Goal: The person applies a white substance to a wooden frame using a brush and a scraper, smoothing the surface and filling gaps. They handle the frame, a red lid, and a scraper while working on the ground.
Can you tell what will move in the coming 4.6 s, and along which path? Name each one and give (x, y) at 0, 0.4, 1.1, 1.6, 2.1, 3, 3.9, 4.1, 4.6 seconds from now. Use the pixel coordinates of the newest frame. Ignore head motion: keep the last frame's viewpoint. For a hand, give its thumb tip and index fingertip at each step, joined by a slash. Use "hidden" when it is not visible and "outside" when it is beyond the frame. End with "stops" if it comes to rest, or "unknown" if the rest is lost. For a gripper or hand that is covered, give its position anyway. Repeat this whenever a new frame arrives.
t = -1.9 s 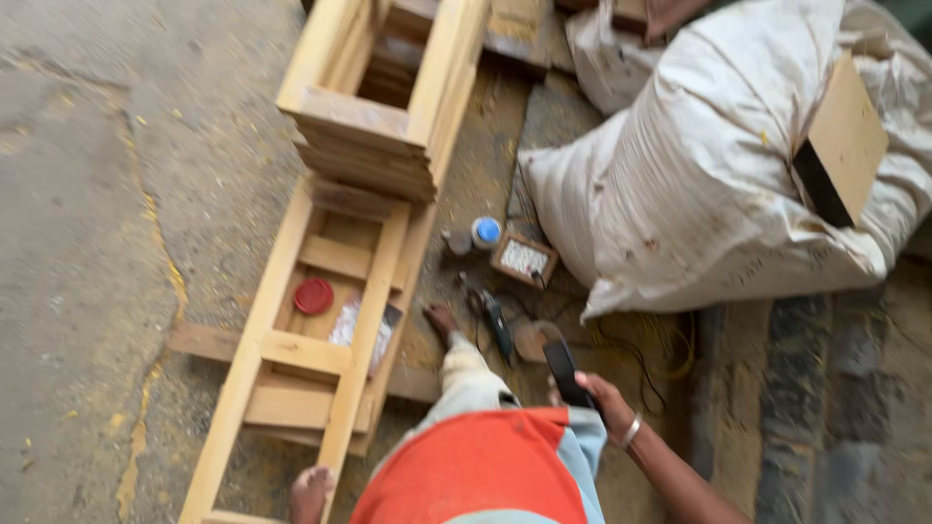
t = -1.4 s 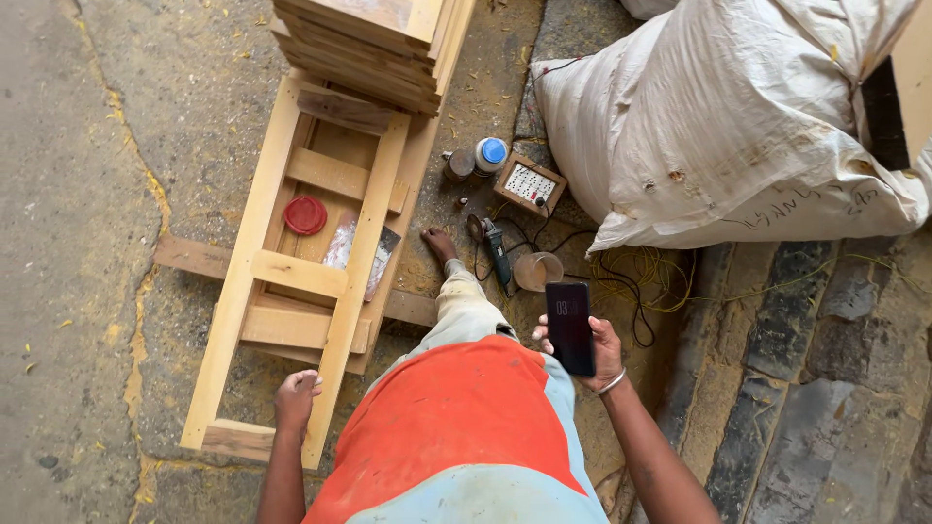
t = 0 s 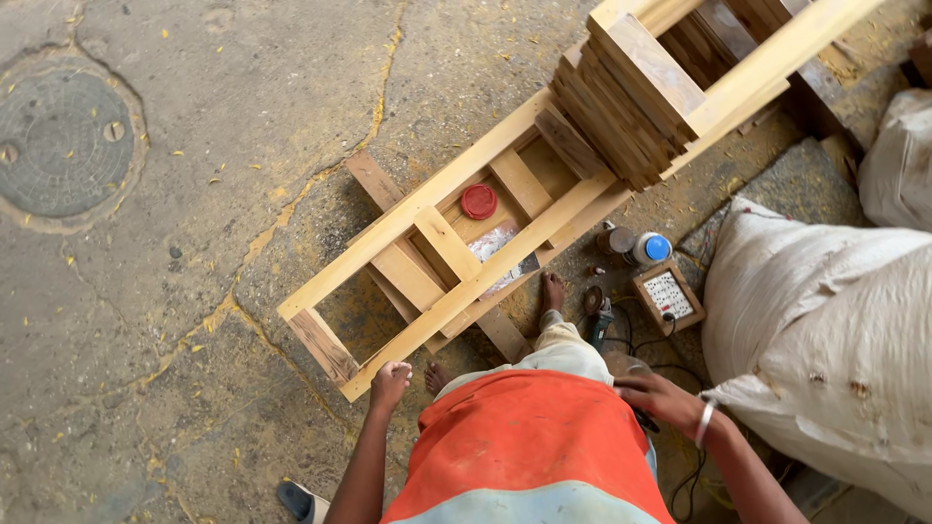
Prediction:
metal putty scraper: hidden hidden hidden hidden hidden hidden (483, 245) (458, 250) (460, 246)
long wooden frame with middle crossbar: (449, 243) (449, 243) (449, 243) (427, 216) (431, 217) (434, 222) (427, 228) stops
left hand: (412, 358)/(410, 360) (429, 369)/(425, 373) (452, 284)/(426, 252) (443, 266)/(426, 251) (431, 262)/(419, 245) (439, 272)/(426, 255) (446, 279)/(429, 263) (384, 271)/(360, 269) (395, 271)/(370, 275)
right hand: (624, 396)/(612, 388) (622, 374)/(630, 375) (522, 264)/(523, 264) (515, 247)/(519, 253) (507, 256)/(513, 250) (493, 268)/(493, 265) (484, 248)/(478, 246) (463, 254)/(452, 248) (463, 247)/(461, 246)

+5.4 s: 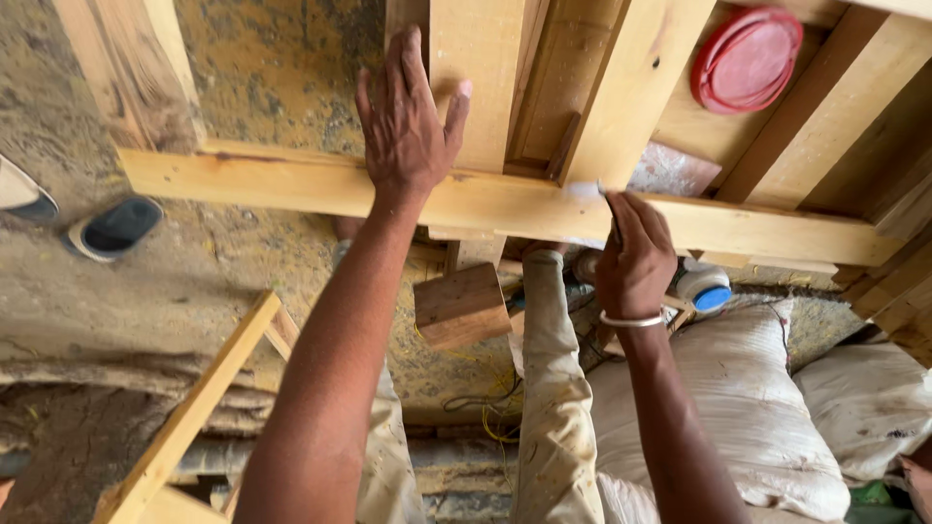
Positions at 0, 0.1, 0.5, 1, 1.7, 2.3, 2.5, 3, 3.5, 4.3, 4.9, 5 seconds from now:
metal putty scraper: (606, 201) (588, 204) (593, 209) (608, 215) (588, 202) (559, 190) (611, 176) outside outside outside outside outside
left hand: (459, 85)/(402, 29) (461, 86)/(405, 34) (457, 83)/(402, 32) (453, 87)/(399, 42) (451, 91)/(400, 50) (453, 87)/(405, 47) (455, 88)/(407, 48) (455, 86)/(405, 46) (460, 95)/(414, 59) (469, 100)/(421, 60) stops
right hand: (617, 213)/(603, 192) (593, 212)/(586, 198) (583, 230)/(582, 208) (602, 228)/(609, 203) (583, 211)/(576, 198) (564, 205)/(560, 185) (610, 177)/(611, 159) (762, 6)/outside (703, 6)/(696, 12) outside outside outside

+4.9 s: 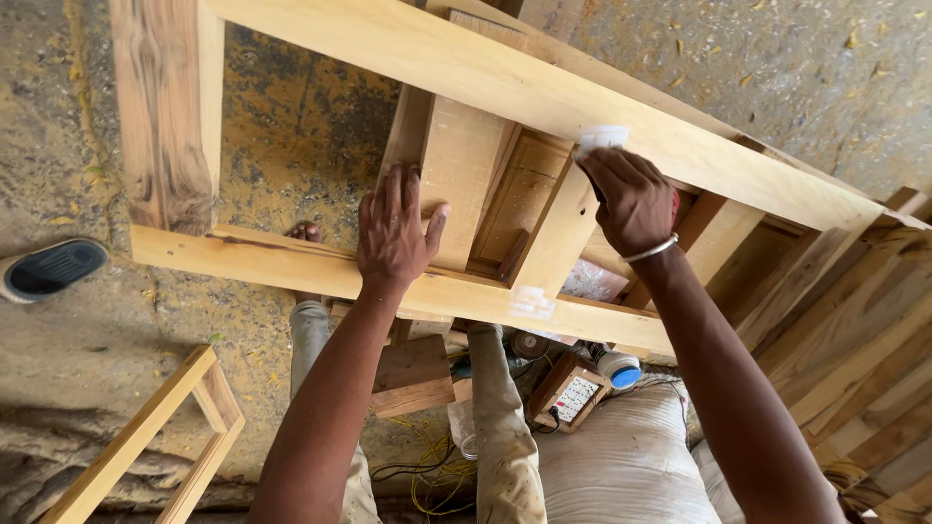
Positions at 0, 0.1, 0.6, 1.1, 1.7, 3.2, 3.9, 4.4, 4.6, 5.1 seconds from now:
metal putty scraper: (597, 150) (597, 144) (608, 157) (627, 150) (655, 136) (610, 333) (515, 97) (588, 122) (556, 93) (414, 70)
left hand: (441, 205)/(406, 169) (441, 206)/(406, 167) (438, 205)/(402, 166) (437, 203)/(400, 167) (438, 201)/(401, 162) (557, 157)/(564, 133) (477, 173)/(414, 141) (476, 185)/(426, 147) (483, 175)/(431, 141) (485, 181)/(435, 157)
right hand: (600, 160)/(583, 151) (603, 161)/(586, 149) (620, 173)/(601, 156) (641, 165)/(624, 151) (660, 139)/(653, 144) (620, 336)/(614, 329) (506, 128)/(506, 84) (588, 117)/(588, 123) (556, 89)/(555, 99) (423, 80)/(419, 64)

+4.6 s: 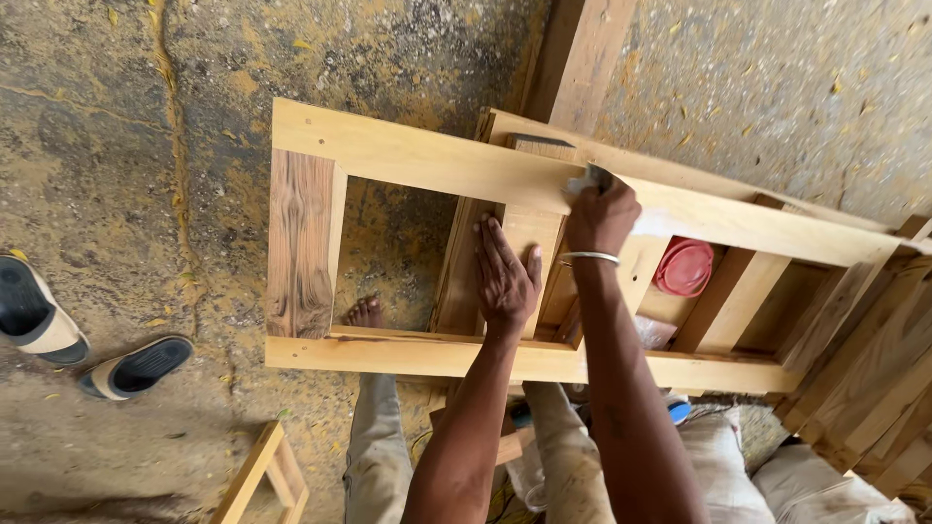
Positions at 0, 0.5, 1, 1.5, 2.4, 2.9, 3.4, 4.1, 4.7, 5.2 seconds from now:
metal putty scraper: (597, 179) (486, 174) (643, 220) (375, 179) (385, 187) (382, 194) (382, 176) (399, 194) (346, 192) (435, 202)
long wooden frame with middle crossbar: (635, 279) (635, 279) (635, 279) (635, 279) (618, 307) (591, 360) (589, 368) (592, 352) (591, 339) (590, 330)
left hand: (535, 247)/(489, 221) (534, 250)/(488, 231) (537, 241)/(488, 219) (331, 262)/(311, 260) (385, 261)/(380, 273) (388, 261)/(381, 266) (384, 262)/(379, 278) (380, 255)/(378, 271) (375, 253)/(371, 269) (370, 247)/(366, 254)
right hand: (598, 176)/(595, 183) (494, 182)/(488, 168) (643, 220)/(640, 219) (388, 198)/(382, 169) (389, 192)/(394, 190) (389, 197)/(386, 190) (384, 188)/(369, 179) (411, 202)/(394, 193) (340, 188)/(331, 185) (437, 198)/(416, 200)

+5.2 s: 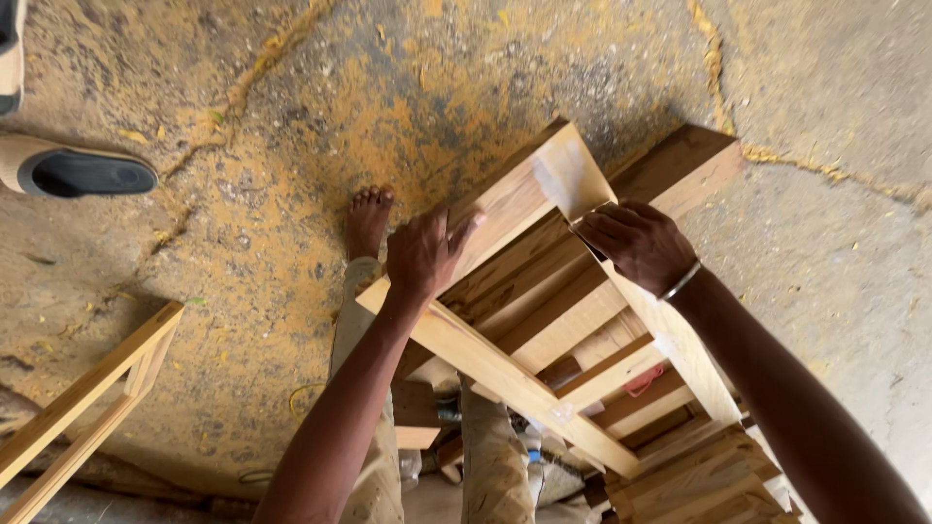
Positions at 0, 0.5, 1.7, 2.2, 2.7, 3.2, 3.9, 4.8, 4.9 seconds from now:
metal putty scraper: (593, 233) (582, 158) (570, 326) (528, 327) (429, 246) (439, 239) (418, 249) (460, 232) (494, 203)
long wooden frame with middle crossbar: (612, 374) (616, 368) (668, 359) (668, 359) (624, 336) (587, 348) (559, 370) (577, 363) (579, 366)
left hand: (476, 220)/(443, 217) (481, 211)/(447, 209) (535, 245)/(536, 186) (318, 347)/(263, 315) (362, 239)/(398, 224) (371, 235)/(412, 217) (367, 234)/(406, 214) stops
right hand: (594, 230)/(575, 221) (593, 154)/(578, 158) (572, 332)/(571, 319) (529, 331)/(525, 318) (423, 261)/(415, 243) (448, 238)/(434, 222) (411, 264)/(412, 252) (453, 245)/(452, 244) (501, 217)/(489, 200)

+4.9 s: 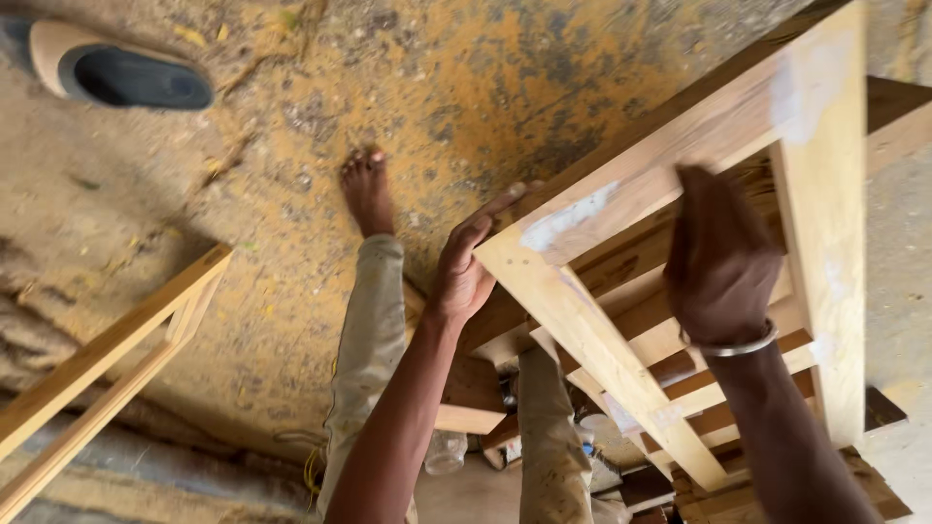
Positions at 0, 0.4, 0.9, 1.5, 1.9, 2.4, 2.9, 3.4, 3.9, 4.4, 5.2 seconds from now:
metal putty scraper: (684, 178) (524, 245) (518, 260) (570, 279) (526, 273) (545, 280) (538, 291) (581, 303) (545, 297) (617, 330) (588, 292)
long wooden frame with middle crossbar: (721, 389) (739, 364) (771, 371) (772, 379) (776, 388) (773, 378) (783, 380) (776, 380) (769, 378) (763, 362) (750, 364)
left hand: (482, 218)/(518, 186) (486, 205)/(524, 178) (478, 220)/(517, 187) (483, 232)/(512, 201) (497, 236)/(518, 206) (494, 236)/(521, 204) (495, 235)/(521, 208) (490, 247)/(521, 218) (491, 259)/(516, 252) (485, 239)/(516, 216) (480, 234)/(513, 231)
right hand: (695, 198)/(677, 174) (534, 256)/(515, 232) (526, 277)/(526, 251) (570, 313)/(583, 278) (544, 309)/(547, 274) (527, 305)/(542, 277) (523, 313)/(527, 278) (584, 330)/(582, 298) (555, 292)/(545, 273) (613, 332)/(623, 308) (569, 306)/(564, 297)

